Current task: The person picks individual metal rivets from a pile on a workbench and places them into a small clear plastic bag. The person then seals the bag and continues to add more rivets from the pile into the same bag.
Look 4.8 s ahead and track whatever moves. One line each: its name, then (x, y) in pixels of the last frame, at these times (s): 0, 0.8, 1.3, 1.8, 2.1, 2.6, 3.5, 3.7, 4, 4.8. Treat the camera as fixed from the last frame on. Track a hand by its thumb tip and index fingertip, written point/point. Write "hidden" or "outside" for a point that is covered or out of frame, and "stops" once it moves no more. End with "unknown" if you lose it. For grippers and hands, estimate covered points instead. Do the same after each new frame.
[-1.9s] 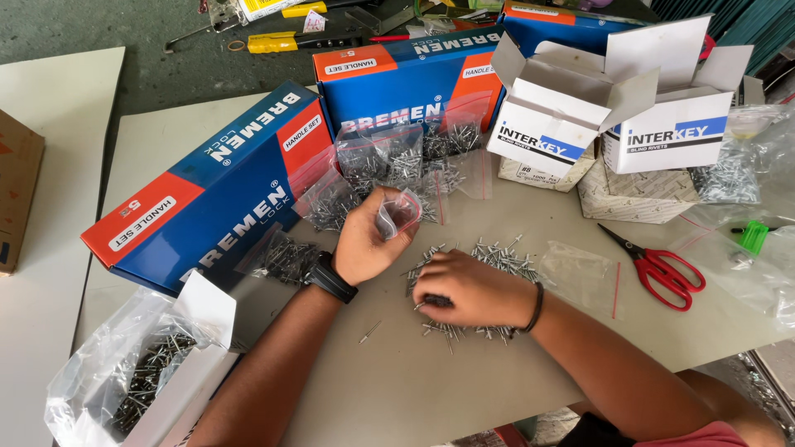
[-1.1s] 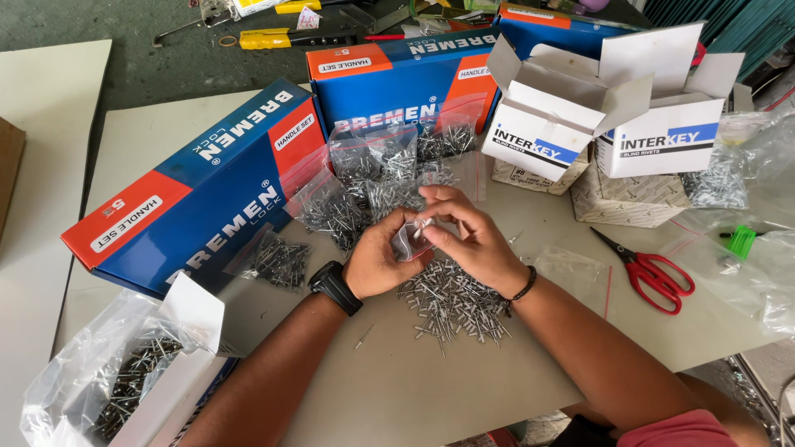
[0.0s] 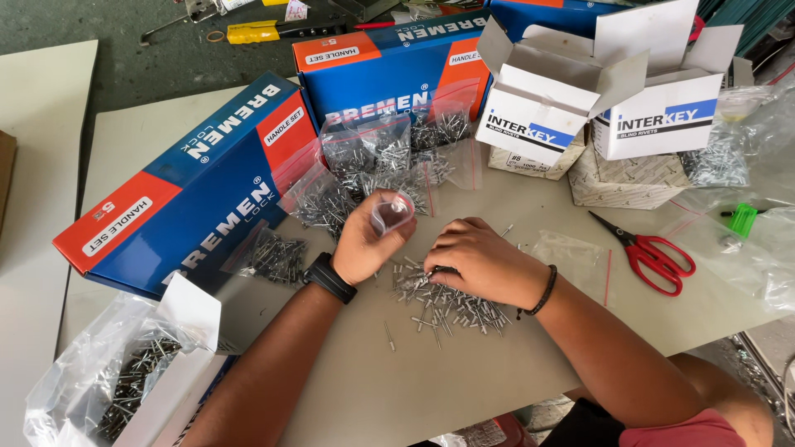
small clear zip bag: (391, 215) (403, 222) (391, 212) (387, 210) (389, 210) (391, 212) (389, 213) (379, 206) (377, 204) (410, 232)
left hand: (416, 225)/(409, 206) (424, 239)/(416, 214) (413, 223)/(408, 204) (409, 221)/(400, 203) (412, 221)/(403, 203) (414, 224)/(407, 208) (415, 226)/(405, 205) (408, 216)/(397, 198) (404, 213)/(392, 197) (430, 247)/(422, 226)
right hand: (431, 280)/(433, 275) (443, 211)/(432, 212) (429, 227)/(426, 224) (429, 249)/(430, 247) (424, 272)/(417, 265) (426, 277)/(427, 272) (418, 264)/(408, 256) (359, 358)/(351, 346) (405, 316)/(403, 295) (466, 264)/(463, 261)

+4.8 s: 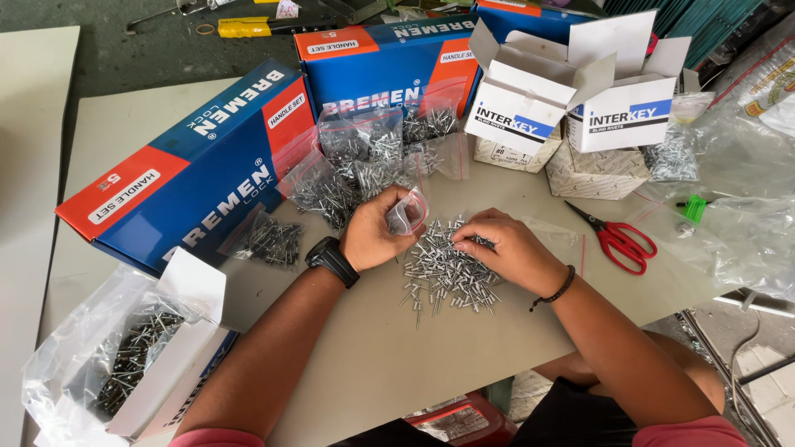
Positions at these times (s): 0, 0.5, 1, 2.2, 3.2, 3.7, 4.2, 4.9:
silver blind rivet: hidden hidden hidden hidden hidden hidden (456, 204) (420, 186)
right hand: (458, 244)/(455, 241) (458, 243)/(448, 235) (455, 250)/(456, 249) (448, 244)/(446, 237) (447, 193)/(440, 179) (440, 243)/(438, 243) (457, 206)/(446, 207) (429, 182)/(422, 172)

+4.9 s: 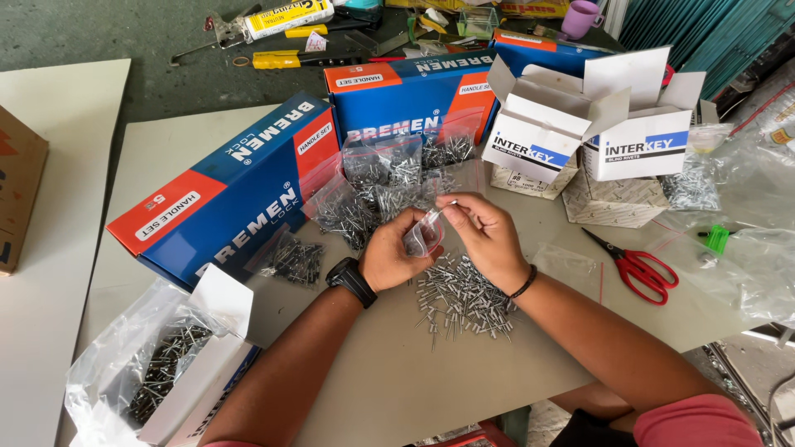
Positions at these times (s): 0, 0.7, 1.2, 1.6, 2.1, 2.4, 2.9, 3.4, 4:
silver blind rivet: hidden hidden (469, 211) (423, 226) hidden hidden hidden hidden hidden
silver blind rivet: hidden hidden hidden hidden hidden (439, 272) (457, 247) (457, 225) (470, 214)
right hand: (447, 208)/(440, 198) (440, 264)/(438, 260) (470, 216)/(464, 215) (428, 232)/(425, 214) (433, 300)/(432, 252) (444, 271)/(445, 272) (457, 248)/(453, 248) (464, 220)/(459, 218) (470, 206)/(466, 186)

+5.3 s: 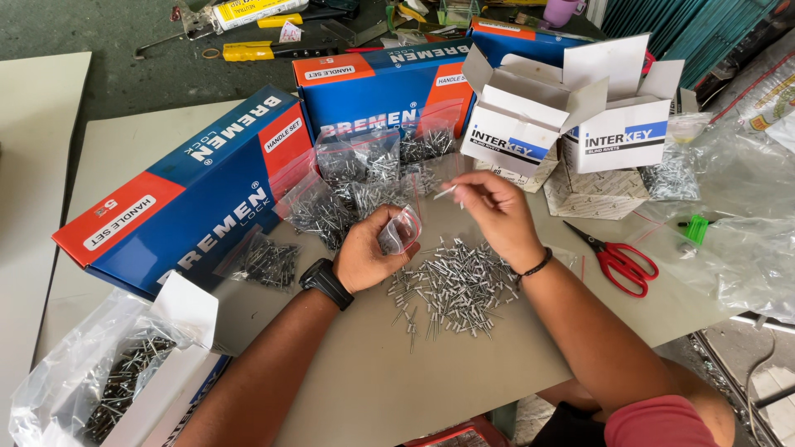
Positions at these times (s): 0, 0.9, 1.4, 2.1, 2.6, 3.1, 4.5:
silver blind rivet: hidden (430, 262) (437, 227) hidden hidden hidden hidden
silver blind rivet: hidden hidden hidden hidden (422, 269) (452, 195) hidden
right hand: (455, 190)/(449, 183) (431, 265)/(433, 264) (445, 223)/(434, 226) (418, 237)/(420, 227) (423, 265)/(429, 266) (458, 191)/(449, 184) (428, 267)/(425, 265)

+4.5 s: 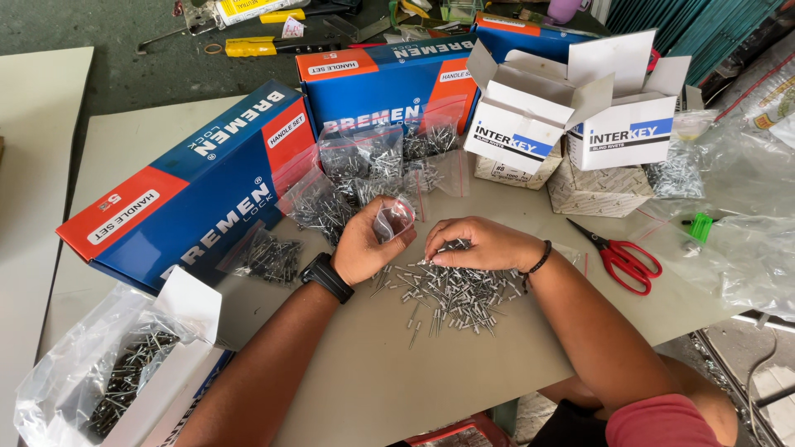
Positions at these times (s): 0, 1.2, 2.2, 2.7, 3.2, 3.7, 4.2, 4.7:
small clear zip bag: (394, 220) (374, 208) (390, 221) stops
silver blind rivet: hidden hidden (429, 235) (419, 189) hidden hidden hidden hidden
silver blind rivet: hidden hidden hidden hidden hidden hidden (457, 256) (406, 220)
left hand: (415, 231)/(408, 216) (396, 215)/(388, 203) (416, 232)/(405, 214) (418, 237)/(409, 217) (412, 232)/(403, 213) (413, 232)/(403, 215) (416, 233)/(405, 216) (417, 241)/(406, 217)
right hand: (430, 263)/(427, 261) (402, 309)/(397, 284) (430, 235)/(426, 239) (415, 195)/(408, 185) (443, 268)/(439, 264) (454, 256)/(448, 243) (458, 256)/(454, 256) (422, 215)/(413, 192)

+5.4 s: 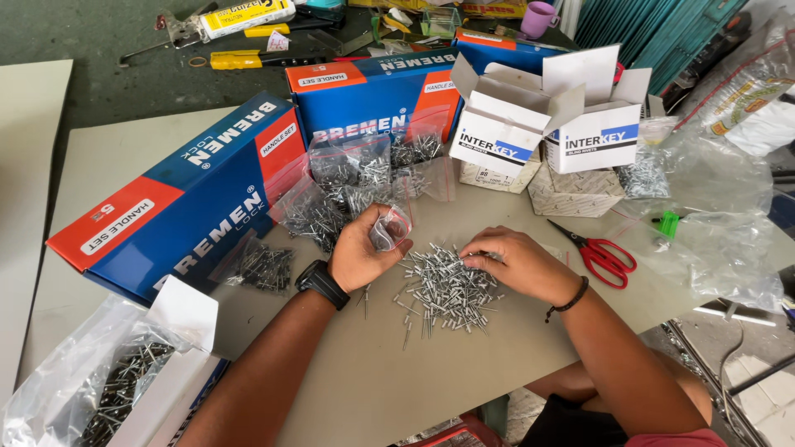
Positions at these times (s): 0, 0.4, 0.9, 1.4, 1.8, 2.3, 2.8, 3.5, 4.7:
silver blind rivet: hidden hidden hidden hidden (448, 248) (437, 213) hidden hidden hidden
left hand: (412, 245)/(402, 223) (413, 247)/(402, 226) (412, 247)/(401, 224) (415, 246)/(402, 224) (414, 245)/(403, 225) (413, 244)/(402, 225) (423, 252)/(405, 195) (430, 247)/(411, 246) (425, 241)/(398, 248)
right hand: (463, 259)/(458, 257) (471, 244)/(460, 243) (440, 219)/(431, 194) (453, 265)/(447, 261) (454, 249)/(444, 247) (446, 219)/(431, 218) (453, 275)/(446, 239) (448, 284)/(446, 269) (440, 275)/(438, 244)

